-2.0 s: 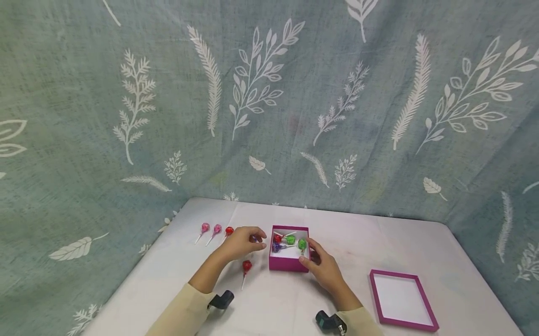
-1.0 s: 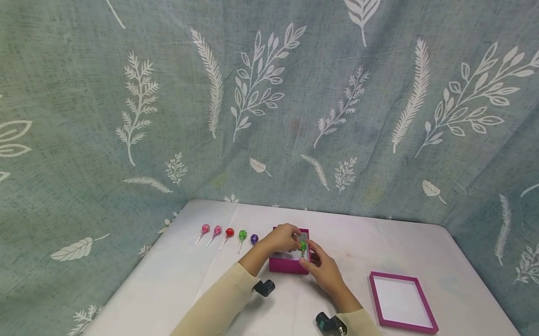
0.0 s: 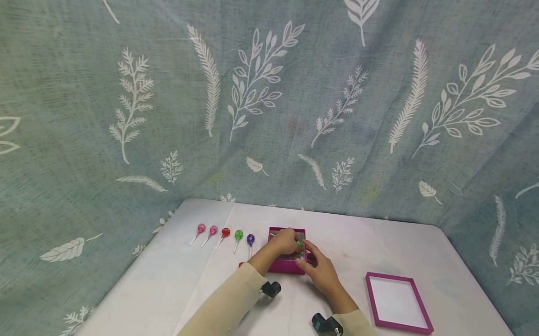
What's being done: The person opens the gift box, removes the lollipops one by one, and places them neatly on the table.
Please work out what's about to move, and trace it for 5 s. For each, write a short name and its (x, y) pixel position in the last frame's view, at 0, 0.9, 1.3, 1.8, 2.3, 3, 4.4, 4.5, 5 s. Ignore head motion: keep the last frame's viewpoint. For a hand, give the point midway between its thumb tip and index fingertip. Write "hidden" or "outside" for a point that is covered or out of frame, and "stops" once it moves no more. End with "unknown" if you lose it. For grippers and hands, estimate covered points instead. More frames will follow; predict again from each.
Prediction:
green lollipop: (301, 244) (300, 241) (294, 234) (285, 232) (268, 236) (248, 246) (227, 261) stops
left hand: (291, 248) (290, 242) (287, 234) (279, 231) (262, 234) (242, 245) (221, 259) (221, 260) (232, 241)

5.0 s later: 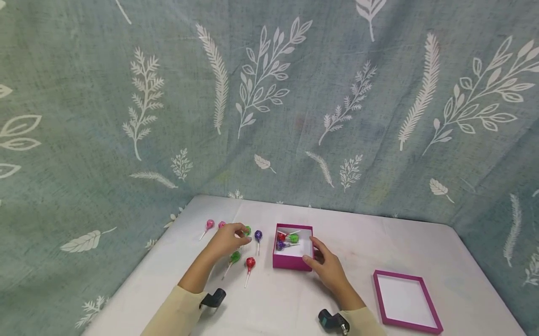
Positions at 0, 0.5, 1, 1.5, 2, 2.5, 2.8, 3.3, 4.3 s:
purple lollipop: (280, 245) (280, 245) hidden hidden hidden (288, 241) (287, 239) (280, 226) (269, 223)
left hand: (240, 237) (272, 233) (278, 239) (280, 244) (280, 246) (283, 243) (284, 238) (280, 224) (265, 222)

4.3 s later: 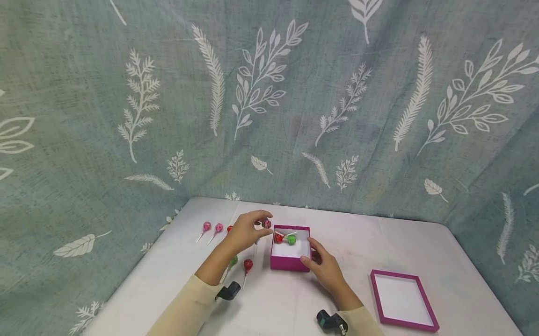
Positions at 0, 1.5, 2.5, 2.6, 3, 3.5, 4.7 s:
purple lollipop: (266, 224) (219, 242) (213, 252) stops
left hand: (263, 223) (214, 245) (208, 253) (208, 253) (210, 254) (210, 254) (275, 231)

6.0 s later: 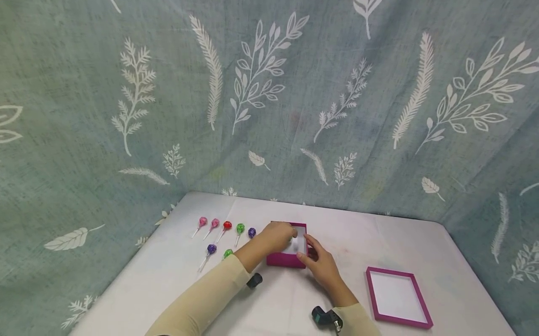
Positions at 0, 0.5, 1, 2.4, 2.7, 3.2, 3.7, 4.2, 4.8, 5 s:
green lollipop: (291, 238) (292, 240) (291, 238) (240, 230) (228, 231) (212, 235) (201, 239) (198, 242) stops
left hand: (283, 238) (281, 242) (284, 239) (236, 232) (224, 234) (208, 237) (197, 240) (192, 244) stops

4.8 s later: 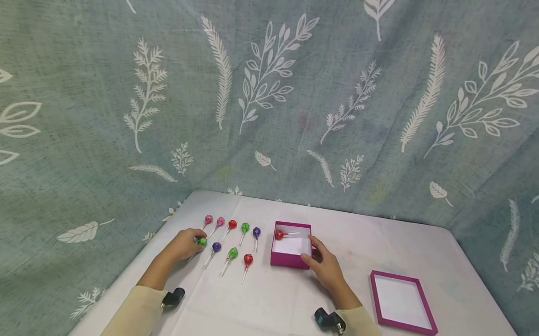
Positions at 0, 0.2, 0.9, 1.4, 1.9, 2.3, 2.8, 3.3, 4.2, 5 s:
left hand: (196, 242) (196, 242) (231, 223) (266, 223) (277, 229) (279, 237) (280, 236) (279, 239) (283, 237) (280, 226)

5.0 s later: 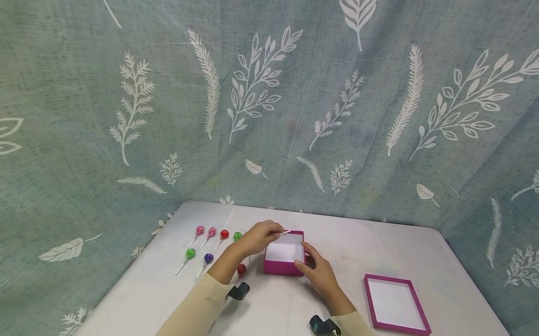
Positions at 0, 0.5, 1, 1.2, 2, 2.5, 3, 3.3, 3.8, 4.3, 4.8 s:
red lollipop: (272, 235) (267, 233) (261, 236) (258, 236) (228, 234) (210, 236) (191, 238) (185, 237) (183, 242) (183, 245) (180, 246)
left hand: (272, 233) (268, 231) (260, 237) (254, 238) (223, 235) (205, 237) (184, 236) (179, 237) (177, 242) (178, 245) (175, 246)

